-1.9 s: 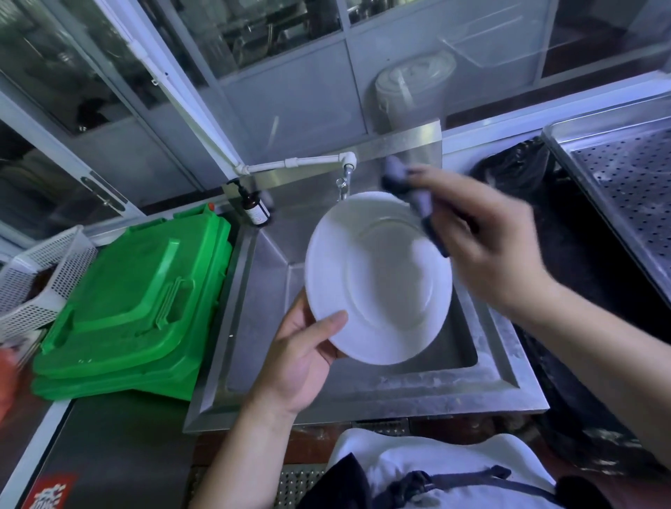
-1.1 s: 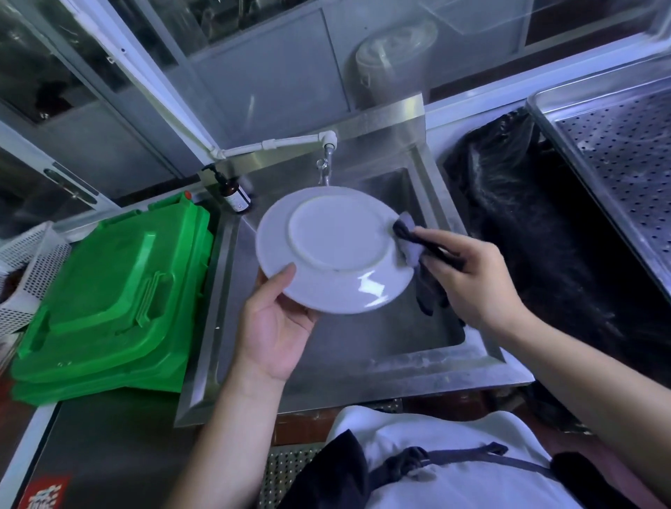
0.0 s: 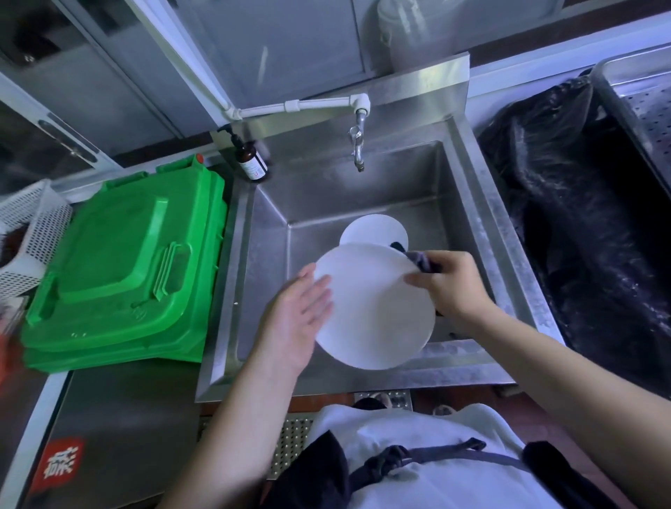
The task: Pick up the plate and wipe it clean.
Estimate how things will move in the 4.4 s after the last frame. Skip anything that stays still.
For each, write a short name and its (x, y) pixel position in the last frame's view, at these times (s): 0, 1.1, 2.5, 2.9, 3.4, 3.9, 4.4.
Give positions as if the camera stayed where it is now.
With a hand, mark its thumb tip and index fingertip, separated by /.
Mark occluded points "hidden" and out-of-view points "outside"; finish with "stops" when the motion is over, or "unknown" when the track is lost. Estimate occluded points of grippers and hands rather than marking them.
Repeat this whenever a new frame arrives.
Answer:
white plate: (373, 306) (428, 291) (485, 305) (447, 293) (427, 330) (413, 352) (565, 392)
gray cleaning cloth with black trim: (416, 259) (480, 274) (431, 223) (444, 343) (489, 333) (498, 356) hidden
left hand: (310, 278)/(309, 273) (375, 333)/(373, 271) (399, 312)/(401, 265) (380, 310)/(381, 266) (376, 339)/(371, 307) (365, 355)/(363, 312) (474, 376)/(488, 325)
right hand: (409, 280)/(411, 273) (489, 266)/(489, 267) (480, 241)/(442, 216) (494, 361)/(450, 356) (520, 377)/(497, 347) (495, 374)/(493, 335) outside

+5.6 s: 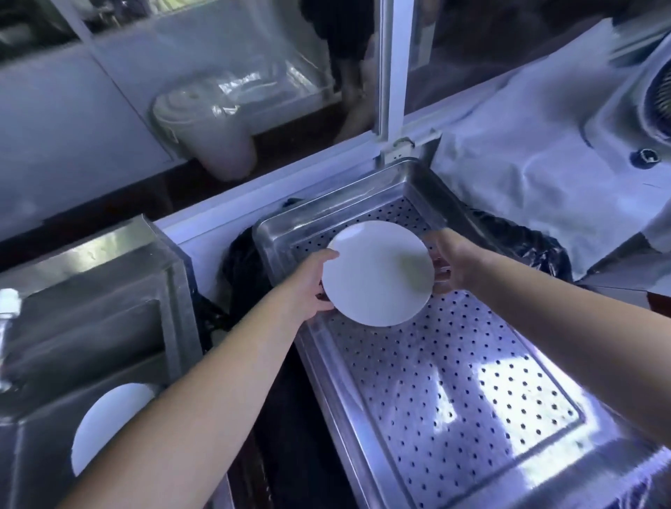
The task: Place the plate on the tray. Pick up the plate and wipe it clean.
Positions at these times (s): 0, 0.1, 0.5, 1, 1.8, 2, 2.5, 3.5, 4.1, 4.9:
white plate: (377, 273) (375, 263) (376, 259) (367, 254) stops
white plate: (110, 423) (110, 423) (110, 423) (110, 423) (110, 423) (106, 435) (121, 429) (74, 452) outside outside
left hand: (340, 255)/(338, 259) (338, 246)/(336, 252) (340, 245)/(339, 251) (241, 348)/(208, 290) (61, 506)/(61, 487) (65, 468)/(69, 458) (77, 444)/(81, 429) (1, 477)/outside outside outside
right hand: (417, 243)/(415, 253) (414, 235)/(411, 246) (415, 233)/(416, 243) (259, 334)/(262, 277) (106, 497)/(128, 462) (124, 443)/(147, 425) (142, 408)/(152, 398) (137, 428)/(118, 432) (21, 427)/(33, 421) outside

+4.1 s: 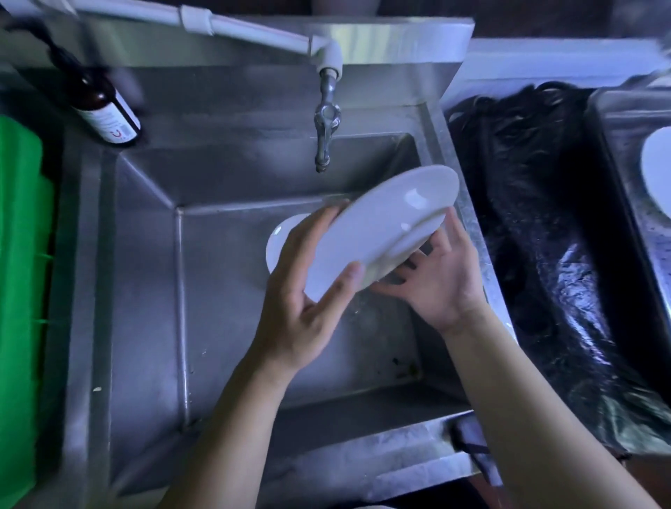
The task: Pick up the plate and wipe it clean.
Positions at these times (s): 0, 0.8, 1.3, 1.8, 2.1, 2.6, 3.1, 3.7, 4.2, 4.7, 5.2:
white plate: (375, 233) (409, 257) (427, 303) (417, 360) (416, 363) (433, 397) (438, 376) (365, 384) (365, 407) (370, 403) (385, 399)
gray cleaning cloth with black trim: (474, 441) (474, 441) (474, 441) (474, 441) (474, 441) (474, 441) (474, 441) (481, 433) (484, 428) (475, 429) (514, 417)
left hand: (351, 260)/(337, 205) (295, 318)/(317, 249) (308, 377)/(359, 337) (319, 403)/(361, 391) (384, 401)/(382, 369) outside/(417, 446) (403, 468)/(392, 399) (317, 429)/(329, 393) (314, 442)/(329, 408) (320, 444)/(331, 406) (340, 441)/(348, 403)
right hand: (444, 207)/(406, 208) (540, 205)/(473, 194) (589, 259)/(507, 240) (538, 325)/(481, 335) (508, 317)/(452, 319) (500, 307)/(452, 328) (513, 390)/(510, 381) (497, 456)/(475, 420) (513, 452)/(484, 424) (512, 453)/(494, 431) (571, 446)/(558, 421)

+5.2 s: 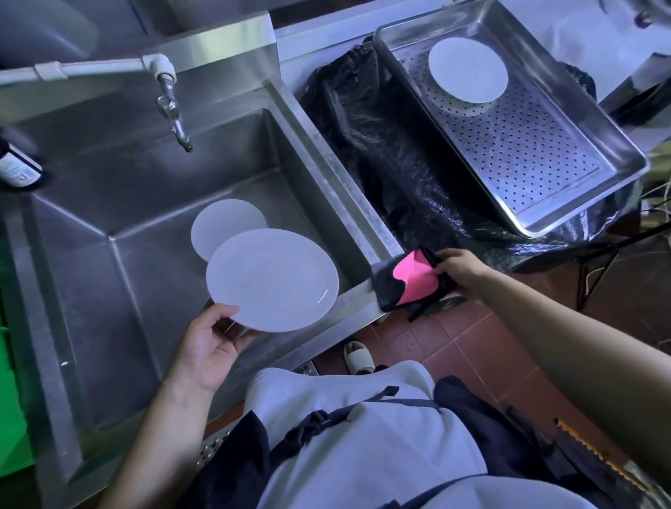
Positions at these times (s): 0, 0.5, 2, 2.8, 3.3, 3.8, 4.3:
white plate: (273, 280) (284, 277) (266, 272) (271, 272) (265, 254) (267, 230) (215, 222)
gray cleaning cloth with black trim: (407, 281) (398, 283) (404, 281) (384, 279) (385, 266) (304, 146) (198, 182)
left hand: (237, 309)/(240, 286) (249, 300)/(252, 281) (233, 295)/(238, 282) (236, 297)/(240, 282) (231, 300)/(227, 265) (234, 270)/(231, 213) (194, 270)/(188, 204)
right hand: (436, 276)/(427, 265) (407, 284)/(419, 286) (424, 281)/(426, 278) (402, 260)/(400, 255) (383, 253)/(387, 248) (305, 143)/(312, 132) (200, 219)/(170, 196)

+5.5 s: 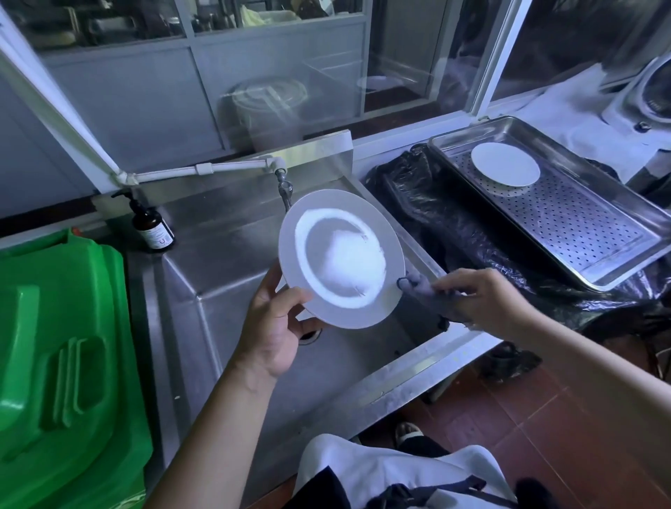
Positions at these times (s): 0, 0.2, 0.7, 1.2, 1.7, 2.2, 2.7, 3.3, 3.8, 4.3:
white plate: (342, 258) (349, 258) (369, 204) (376, 183) (395, 204) (443, 192) (467, 199) (449, 176) (429, 157) (411, 161)
gray cleaning cloth with black trim: (432, 296) (447, 256) (335, 154) (378, 249) (460, 210) (448, 182) (436, 135) (440, 148) (444, 160) (433, 227)
left hand: (311, 297)/(307, 251) (318, 294)/(316, 250) (344, 245)/(339, 198) (356, 243)/(351, 195) (378, 248)/(363, 203) (430, 240)/(416, 202) (451, 233)/(424, 194) (437, 216)/(415, 182) (419, 208)/(399, 158) (411, 221)/(381, 179)
right hand: (445, 299)/(431, 288) (458, 250)/(447, 231) (367, 186)/(342, 156) (406, 252)/(389, 246) (461, 200)/(461, 193) (442, 233)/(410, 194) (425, 174)/(394, 139) (447, 162)/(422, 112) (455, 211)/(435, 155) (451, 233)/(436, 219)

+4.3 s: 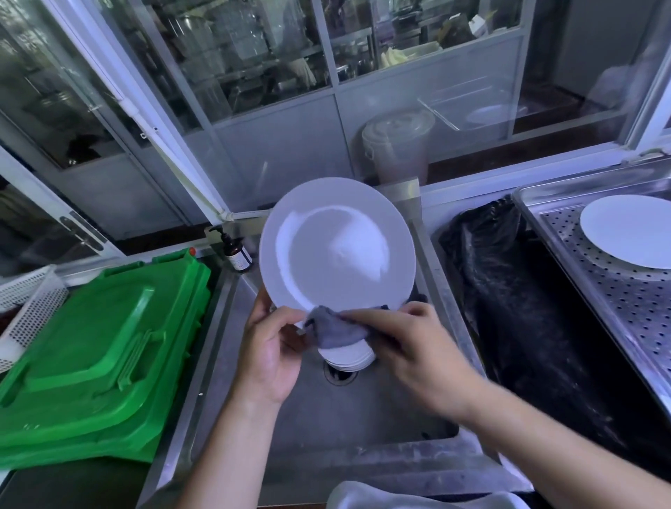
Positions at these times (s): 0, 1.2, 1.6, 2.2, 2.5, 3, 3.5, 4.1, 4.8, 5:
white plate: (338, 252) (363, 289) (377, 320) (339, 326) (319, 337) (310, 355) (284, 345) (302, 340) (291, 325) (278, 326)
gray cleaning cloth with black trim: (339, 327) (424, 296) (387, 344) (337, 349) (317, 354) (368, 334) (351, 314) (303, 267) (302, 248) (254, 264)
left hand: (311, 317)/(301, 267) (327, 327)/(325, 290) (345, 342)/(349, 321) (309, 346)/(318, 333) (302, 349)/(306, 348) (265, 340)/(286, 333) (237, 358)/(260, 318) (285, 362)/(302, 323) (280, 354)/(286, 310) (275, 346)/(278, 302)
right hand: (369, 338)/(339, 320) (450, 289)/(420, 274) (408, 380)/(385, 346) (351, 379)/(343, 349) (328, 373)/(323, 372) (350, 351)/(349, 350) (348, 326)/(345, 335) (311, 282)/(305, 279) (310, 260)/(316, 267) (268, 279)/(256, 264)

